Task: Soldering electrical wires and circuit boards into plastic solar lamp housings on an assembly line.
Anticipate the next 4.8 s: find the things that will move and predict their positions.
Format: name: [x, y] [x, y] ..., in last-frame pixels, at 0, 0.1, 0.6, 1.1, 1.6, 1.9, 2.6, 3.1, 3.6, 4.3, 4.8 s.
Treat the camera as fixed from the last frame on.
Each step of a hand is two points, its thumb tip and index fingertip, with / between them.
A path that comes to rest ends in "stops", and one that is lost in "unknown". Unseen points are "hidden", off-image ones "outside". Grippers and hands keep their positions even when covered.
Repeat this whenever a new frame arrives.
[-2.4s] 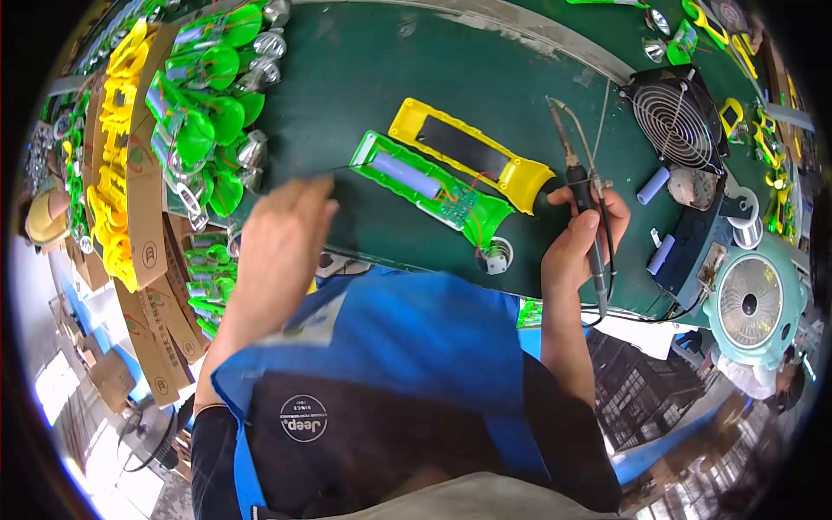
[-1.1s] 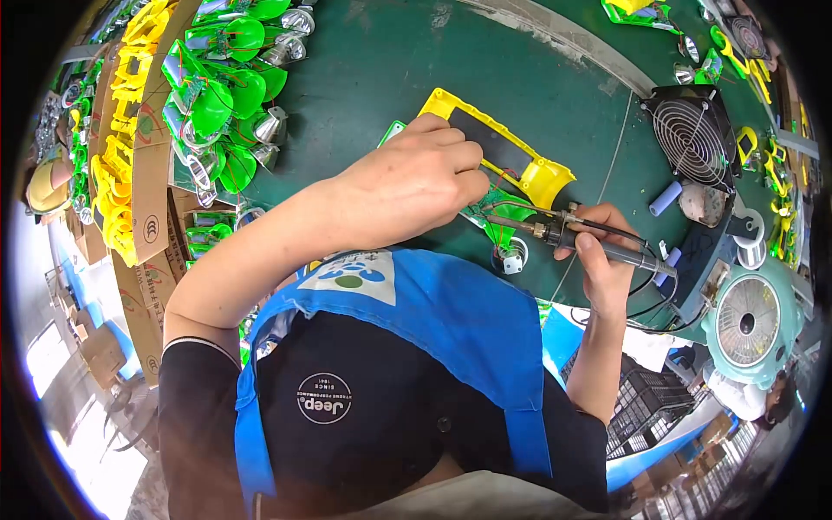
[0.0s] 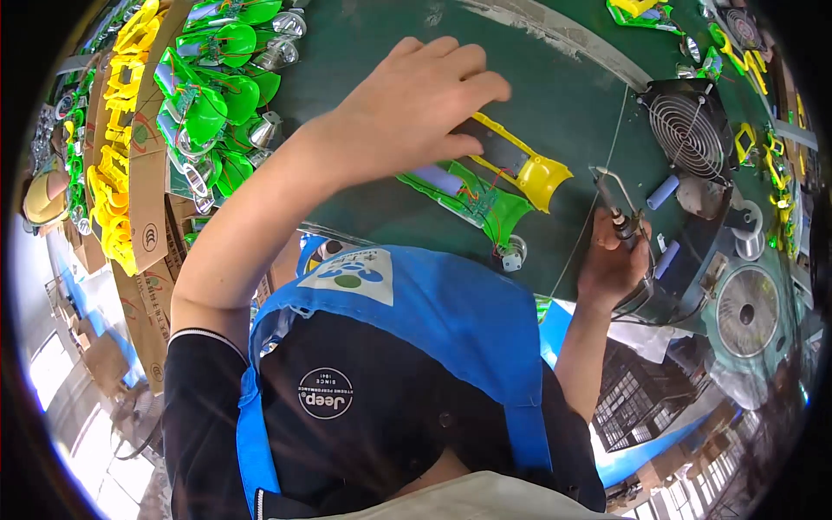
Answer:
soldering iron: [621, 218] [617, 217] [625, 230] [613, 233] [633, 221] [648, 217] [646, 216] [644, 215] [639, 225] [649, 241] [604, 199]
green lamp housing with circuit board: [465, 198] [465, 198] [534, 75] outside outside stops
yellow solar panel cover: [510, 156] [496, 158] [497, 44] outside outside stops
green lamp housing with circuit board: hidden hidden outside outside outside [207, 19] [227, 11] stops
stack of yellow solar panel covers: hidden hidden [138, 29] [138, 29] [138, 29] [138, 29] [138, 29] [137, 41] outside [540, 37] [524, 32]
yellow solar panel cover: hidden hidden hidden hidden hidden hidden hidden hidden hidden [569, 102] [558, 185]
yellow solar panel cover: hidden hidden hidden hidden hidden hidden hidden hidden hidden [576, 66] [524, 54]
left hand: [466, 133]/[477, 113] [448, 132]/[457, 111] [458, 101]/[453, 55] outside outside outside [140, 85]/[137, 10] [135, 75]/[128, 36] outside [527, 80]/[541, 65] outside
right hand: [645, 247]/[627, 229] [645, 242]/[629, 223] [645, 249]/[636, 229] [638, 249]/[623, 236] [647, 239]/[635, 224] [654, 230]/[637, 217] [648, 228]/[644, 218] [659, 235]/[641, 229] [657, 249]/[641, 237] [667, 264]/[660, 244] [605, 201]/[608, 178]

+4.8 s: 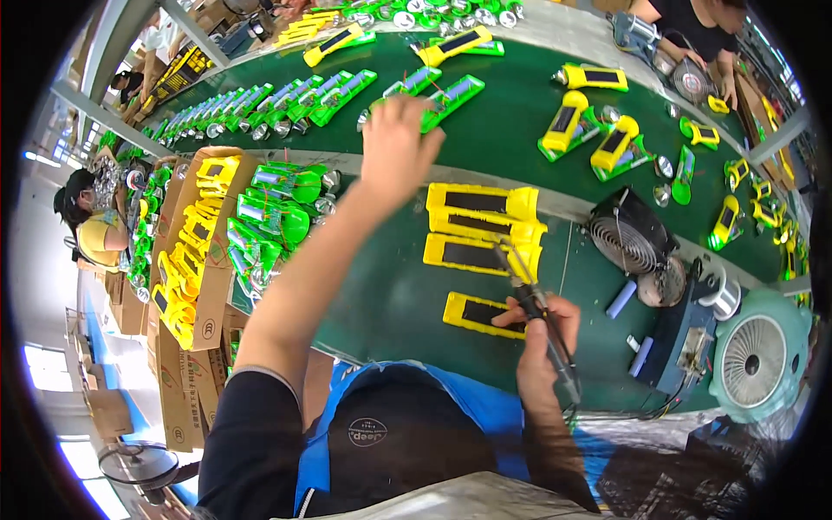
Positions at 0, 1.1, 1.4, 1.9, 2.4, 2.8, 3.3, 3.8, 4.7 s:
soldering iron: [539, 318] [596, 281] [548, 358] [539, 357] [534, 356] [535, 359] [538, 356] [572, 321] [539, 320]
yellow solar panel cover: [487, 316] [466, 263] [466, 263] [466, 263] [466, 263] [466, 263] [466, 263] [466, 263] [484, 292]
green lamp housing with circuit board: [410, 87] [450, 304] [465, 310] [439, 316] stops
left hand: [436, 145]/[429, 117] [438, 342]/[438, 290] [466, 305]/[472, 289] [460, 313]/[456, 310] [455, 315]/[458, 309] [455, 314]/[456, 311] [452, 313]/[452, 309] [446, 316]/[453, 310] [436, 272]/[435, 270]
right hand: [536, 320]/[544, 302] [596, 292]/[606, 269] [563, 366]/[562, 353] [543, 355]/[550, 351] [540, 356]/[545, 352] [531, 359]/[542, 355] [545, 358]/[550, 352] [575, 338]/[591, 320] [524, 326]/[545, 310]

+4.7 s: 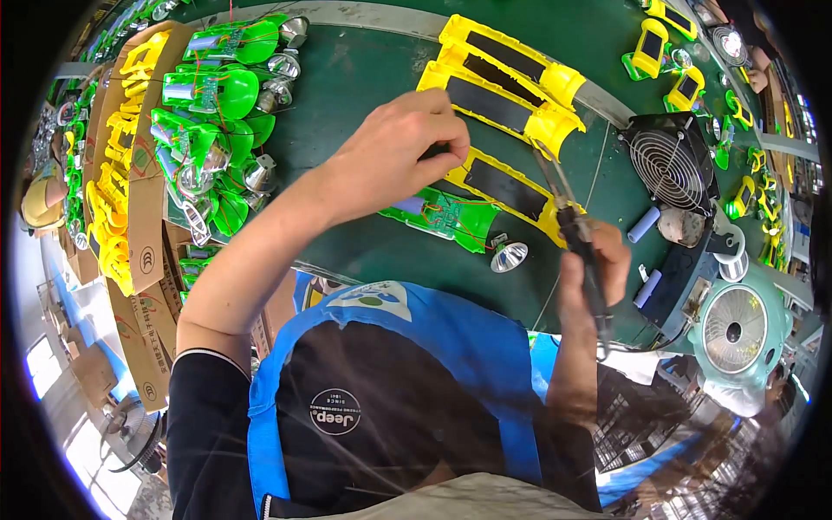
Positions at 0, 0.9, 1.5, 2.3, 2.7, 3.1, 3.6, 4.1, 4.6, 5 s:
soldering iron: [577, 240] [560, 220] [581, 238] [600, 235] [579, 211] [598, 253] [594, 255] [591, 254] [588, 251] [598, 251]
yellow solar panel cover: [510, 191] [514, 198] [514, 198] [514, 198] [493, 192] [502, 197] [502, 197] [514, 197] [498, 189] [498, 189]
left hand: [451, 157]/[450, 154] [464, 163]/[458, 160] [464, 163]/[458, 161] [472, 196]/[477, 190] [498, 225]/[509, 216] [493, 202]/[498, 200] [502, 206]/[501, 202] [498, 203]/[499, 199] [492, 219]/[496, 214] [408, 210]/[446, 190]
right hand: [558, 244]/[585, 230] [559, 215]/[561, 210] [591, 243]/[589, 227] [612, 249]/[609, 227] [600, 229]/[593, 202] [604, 247]/[599, 240] [588, 246]/[587, 241] [587, 279]/[602, 251] [593, 272]/[600, 245] [614, 271]/[610, 243]

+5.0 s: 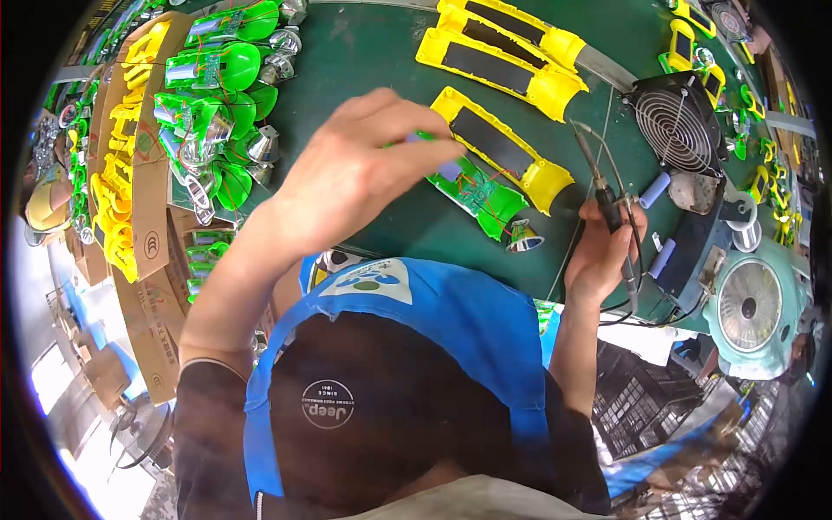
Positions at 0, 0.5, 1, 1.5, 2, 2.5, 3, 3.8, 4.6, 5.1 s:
soldering iron: [611, 214] [605, 221] [580, 227] [569, 236] [581, 231] [643, 174] [577, 147] [545, 173] [629, 160] [590, 233]
yellow solar panel cover: [501, 147] [501, 147] [501, 147] [501, 147] [501, 147] [514, 156] [442, 171] outside stops
green lamp housing with circuit board: [465, 185] [465, 185] [465, 185] [465, 185] [465, 185] [465, 185] [460, 209] outside stops
yellow solar panel cover: [498, 70] [498, 70] [498, 70] [498, 70] [498, 70] [498, 70] [501, 86] [507, 151] [512, 94] [512, 94]
green lamp housing with circuit board: hidden hidden hidden hidden hidden hidden outside outside [467, 138] [437, 174]
left hand: [412, 168]/[450, 144] [415, 188]/[445, 175] [451, 190]/[452, 188] [455, 190]/[448, 187] [456, 185]/[451, 181] [479, 137]/[485, 122] [371, 199]/[385, 167] outside [462, 185]/[451, 114] [495, 146]/[507, 129]
right hand: [629, 233]/[623, 207] [630, 238]/[616, 216] [589, 220]/[582, 211] [568, 229]/[569, 217] [593, 233]/[588, 217] [614, 174]/[649, 160] [561, 140]/[575, 128] [529, 182]/[545, 170] [619, 154]/[639, 139] [602, 246]/[597, 232]

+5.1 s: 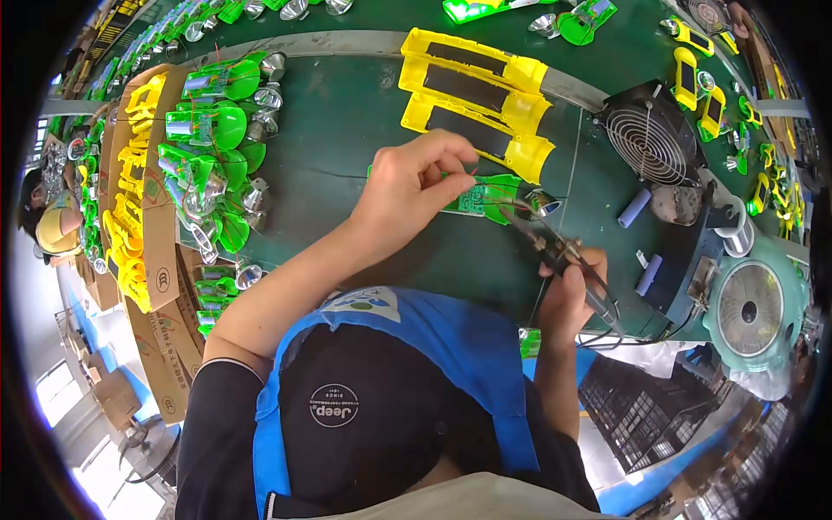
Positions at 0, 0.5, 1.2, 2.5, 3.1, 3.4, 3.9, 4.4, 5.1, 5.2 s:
soldering iron: [562, 257] [543, 250] [547, 247] [524, 171] [556, 187] [548, 190] [540, 191] [556, 196] [548, 204] [544, 202]
yellow solar panel cover: [477, 135] [477, 135] [477, 135] [466, 130] [475, 174] stops
left hand: [460, 185]/[470, 167] [446, 198]/[449, 191] [446, 194]/[449, 187] [445, 177]/[442, 176] [424, 163]/[424, 160] stops
right hand: [573, 270]/[570, 255] [548, 251]/[553, 245] [552, 254]/[559, 243] [509, 162]/[528, 143] [548, 180]/[548, 174] [543, 180]/[542, 176] [529, 189]/[533, 181] [566, 198]/[566, 188] [534, 194]/[536, 187] [529, 197]/[533, 188]

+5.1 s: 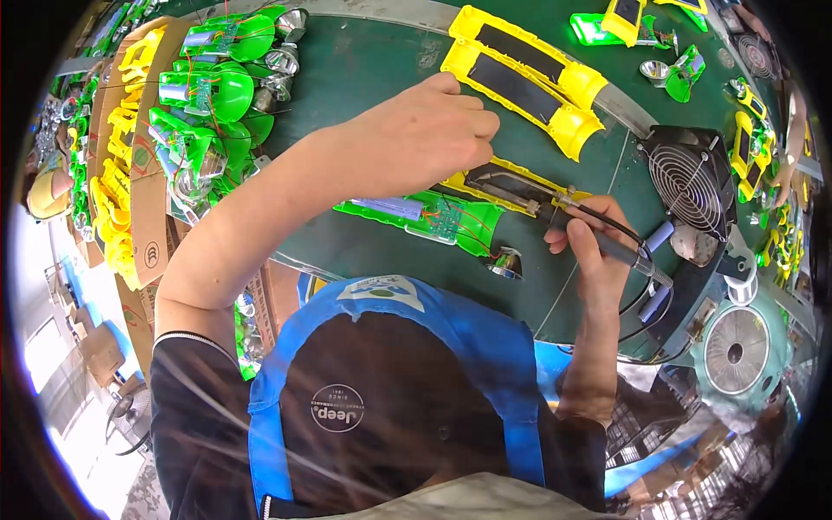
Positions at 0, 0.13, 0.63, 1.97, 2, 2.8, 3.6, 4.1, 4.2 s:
soldering iron: [582, 229] [578, 226] [582, 231] [635, 246] [636, 245] [621, 250] [603, 268] [565, 248] [569, 248]
yellow solar panel cover: [512, 190] [512, 190] [512, 190] [534, 195] [532, 195] [507, 203] stops
left hand: [458, 164]/[455, 161] [458, 165]/[455, 162] [458, 165]/[458, 163] [461, 204]/[470, 199] [461, 209]/[469, 204] [492, 209]/[498, 204] [493, 205]/[494, 205] stops
right hand: [571, 217]/[572, 207] [565, 219]/[569, 207] [577, 229]/[583, 214] [650, 269]/[642, 243] [650, 262]/[642, 233] [629, 249]/[614, 233] [597, 268]/[605, 257] [546, 261]/[575, 245] [552, 260]/[579, 244]

